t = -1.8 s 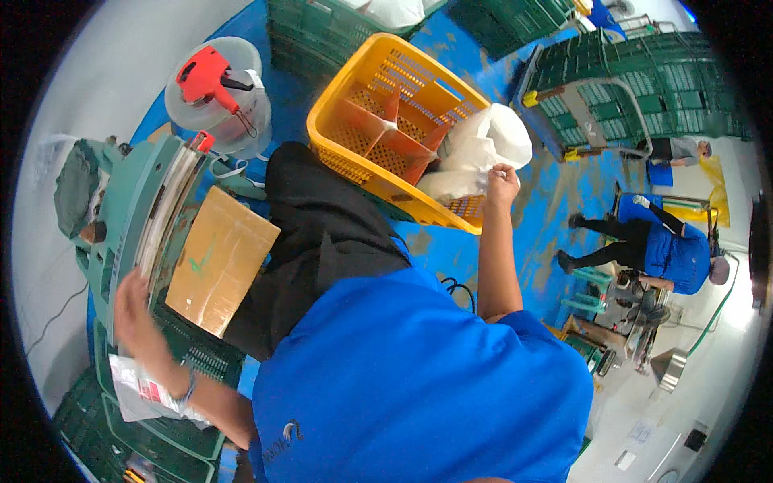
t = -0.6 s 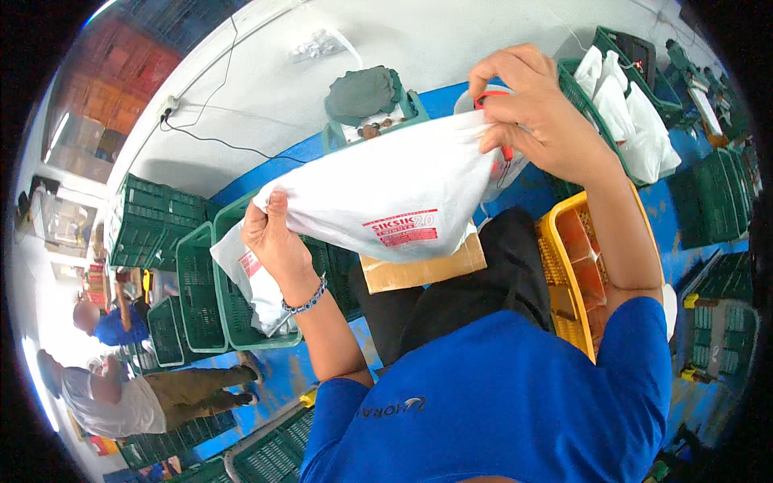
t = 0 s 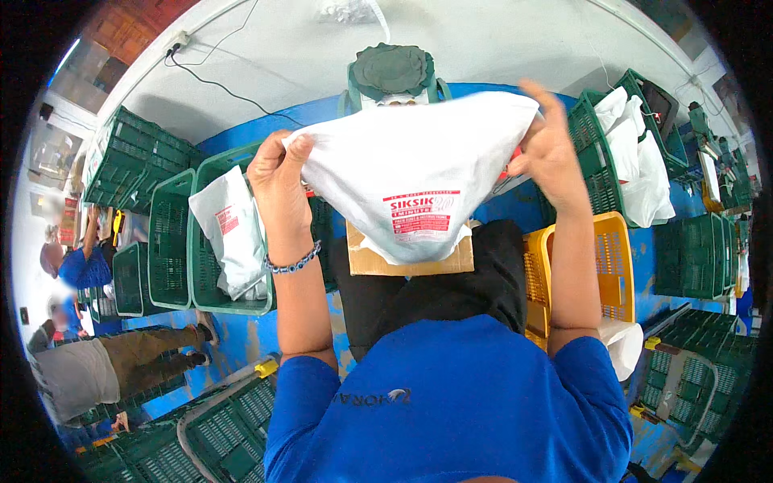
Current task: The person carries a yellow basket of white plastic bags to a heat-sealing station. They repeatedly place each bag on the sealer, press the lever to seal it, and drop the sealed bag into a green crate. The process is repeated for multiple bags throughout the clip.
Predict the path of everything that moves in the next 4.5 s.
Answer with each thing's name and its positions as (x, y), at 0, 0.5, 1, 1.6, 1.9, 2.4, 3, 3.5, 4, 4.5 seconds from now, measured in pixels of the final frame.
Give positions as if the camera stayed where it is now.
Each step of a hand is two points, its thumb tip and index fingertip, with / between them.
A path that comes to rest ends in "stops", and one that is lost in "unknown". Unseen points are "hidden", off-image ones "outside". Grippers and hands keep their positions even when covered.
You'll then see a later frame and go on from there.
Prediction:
white plastic bag with red print: (413, 173) (408, 183) (421, 176) (405, 190) (414, 231) (407, 212) (405, 230) (412, 224) (408, 236) (408, 230)
left hand: (304, 144)/(303, 150) (294, 156)/(303, 140) (359, 184)/(354, 175) (338, 204)/(337, 208) (364, 228)/(363, 227) (334, 194)/(336, 187) (335, 202)/(332, 199) (340, 187)/(335, 182) (338, 213)/(342, 211) (354, 240)/(355, 235)
right hand: (506, 141)/(506, 124) (501, 147)/(503, 127) (509, 160)/(511, 129) (476, 181)/(470, 183) (460, 213)/(457, 214) (464, 170)/(460, 168) (456, 181)/(454, 187) (462, 167)/(460, 170) (460, 181)/(458, 186) (471, 229)/(471, 232)

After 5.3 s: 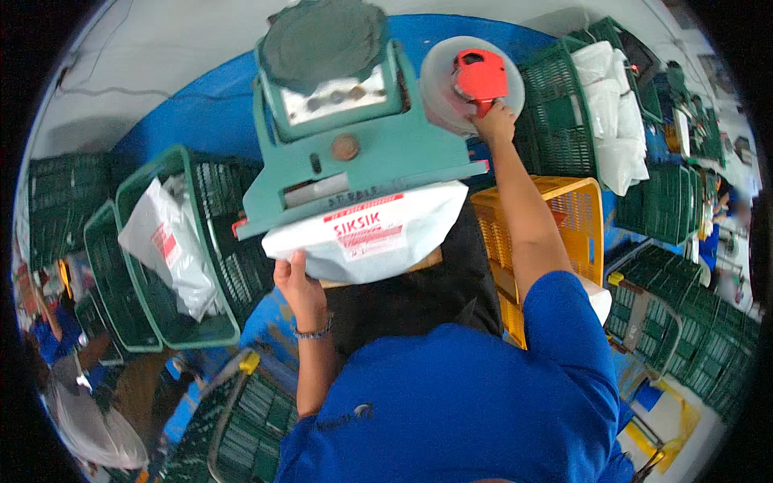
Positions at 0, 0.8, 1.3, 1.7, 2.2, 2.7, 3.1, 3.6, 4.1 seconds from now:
white plastic bag with red print: (366, 234) (371, 215) (387, 225) (386, 226) (378, 232) stops
red label gun: (481, 78) (433, 269) (548, 116) (490, 81) stops
left hand: (297, 251)/(295, 238) (298, 240)/(298, 229) (307, 252)/(306, 242) (316, 263)/(316, 253) (322, 283)/(312, 260) (372, 290)/(358, 269) (369, 286)/(354, 267) (368, 285)/(352, 266) (364, 280)/(349, 265)
right hand: (471, 114)/(498, 107) (455, 295)/(460, 272) (530, 156)/(536, 147) (492, 108)/(517, 99) (423, 261)/(426, 226) (409, 267)/(415, 238) (402, 268)/(414, 234) (399, 267)/(408, 240) (396, 266)/(403, 242)

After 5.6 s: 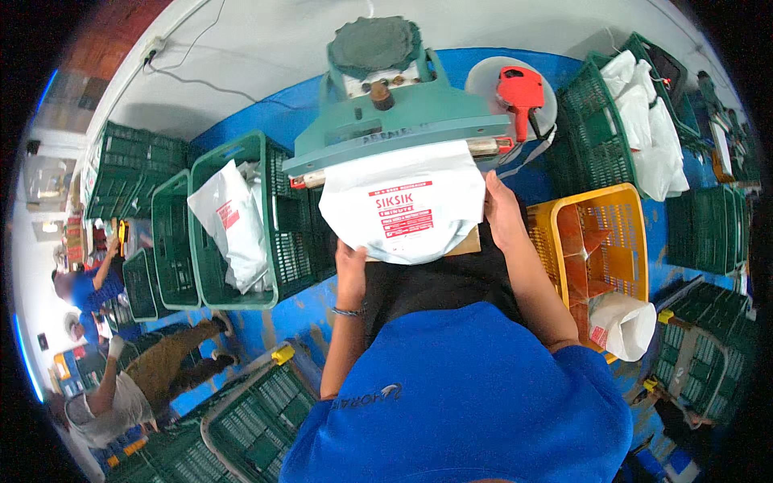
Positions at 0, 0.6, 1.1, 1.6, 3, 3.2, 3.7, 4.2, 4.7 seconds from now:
white plastic bag with red print: (402, 203) (403, 206) (393, 214) (227, 245) stops
white plastic bag with red print: (621, 325) (621, 325) (621, 325) (626, 324) (369, 209) (353, 214) (372, 208) (402, 176) (394, 161)
left hand: (367, 241)/(356, 224) (314, 190)/(321, 180) (313, 246)/(314, 229) (227, 198)/(218, 186) (305, 187)/(291, 176) (254, 187)/(251, 185) (253, 182)/(221, 189) (328, 194)/(326, 183) (324, 186)/(324, 186)
right hand: (486, 175)/(476, 170) (465, 180)/(458, 175) (469, 206)/(458, 197) (613, 317)/(624, 320) (519, 172)/(529, 154) (491, 146)/(500, 131) (496, 131)/(505, 87) (484, 162)/(482, 149) (482, 150)/(479, 163)

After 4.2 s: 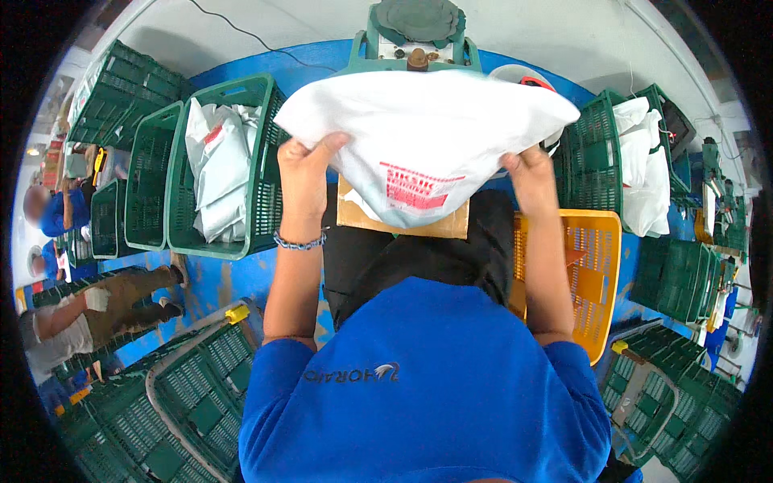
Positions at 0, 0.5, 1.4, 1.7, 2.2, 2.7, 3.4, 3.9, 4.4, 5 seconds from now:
white plastic bag with red print: (423, 141) (412, 128) (411, 166) (407, 189) (408, 189) (410, 177) (403, 169) (402, 167) (402, 167) (391, 174)
red label gun: (537, 83) (537, 83) (537, 83) (537, 83) (537, 83) (537, 83) (535, 104) (486, 228) (570, 197) (531, 87)
left hand: (343, 140)/(343, 128) (334, 135)/(332, 137) (324, 124)/(323, 124) (333, 147)/(332, 152) (336, 135)/(337, 145) (340, 194)/(342, 187) (332, 145)/(333, 142) (336, 140)/(336, 139) (332, 144)/(334, 139) (327, 145)/(324, 149)
right hand: (501, 150)/(499, 138) (497, 140)/(490, 152) (477, 125)/(473, 130) (472, 143)/(468, 148) (479, 136)/(474, 139) (477, 192)/(474, 200) (517, 131)/(538, 131) (491, 254)/(493, 237) (543, 238)/(550, 223) (540, 133)/(554, 130)

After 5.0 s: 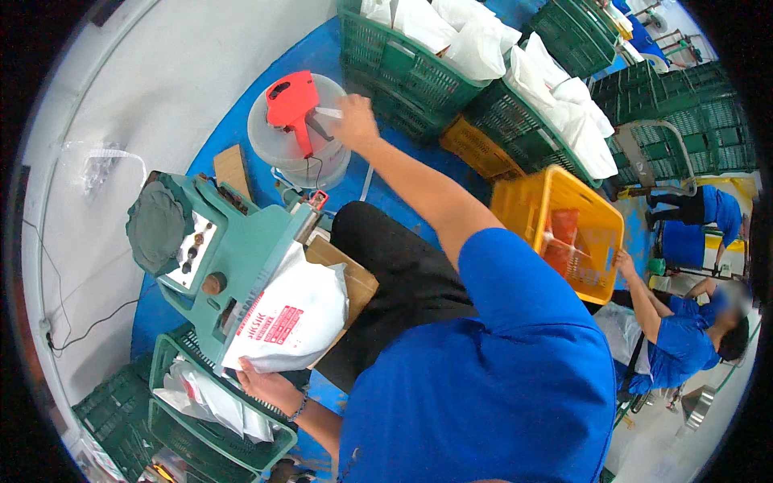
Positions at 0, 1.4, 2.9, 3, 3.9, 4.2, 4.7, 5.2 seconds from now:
white plastic bag with red print: hidden (355, 12) (395, 128) (396, 127) (400, 130) stops
green crate of open white bags: (417, 51) (404, 62) (449, 173) (450, 172) (463, 168) (464, 159) (457, 171) (457, 171)
left hand: (241, 360)/(244, 355) (245, 380)/(248, 374) (253, 368)/(259, 369) (253, 368)/(259, 370) (264, 370)/(259, 363) (296, 365)/(290, 357) (282, 363)/(278, 356) (274, 365)/(271, 358)
right hand: (335, 123)/(341, 104) (386, 125)/(398, 116) (480, 268)/(484, 269) (481, 269)/(484, 269) (512, 263)/(511, 249) (512, 263)/(511, 242) (382, 267)/(383, 263) (324, 223)/(307, 214)

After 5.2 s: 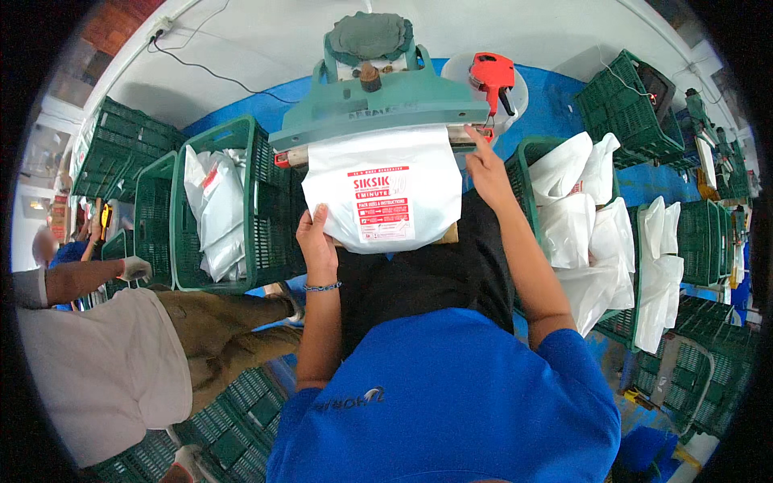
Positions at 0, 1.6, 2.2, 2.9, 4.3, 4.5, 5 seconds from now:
white plastic bag with red print: (383, 190) (382, 214) (219, 209) (199, 191) stops
white plastic bag with red print: (559, 169) (559, 169) (560, 165) (593, 148) (341, 183) (334, 174) (330, 149)
left hand: (321, 206)/(323, 202) (303, 213)/(319, 208) (141, 202)/(137, 189) (274, 222)/(283, 213) (320, 200)/(334, 180) (267, 254)/(253, 248) (218, 191)/(191, 185)
right hand: (471, 158)/(465, 143) (422, 201)/(421, 197) (547, 208)/(556, 192) (622, 135)/(627, 141) (394, 285)/(395, 252) (415, 187)/(400, 157) (448, 29)/(427, 38)

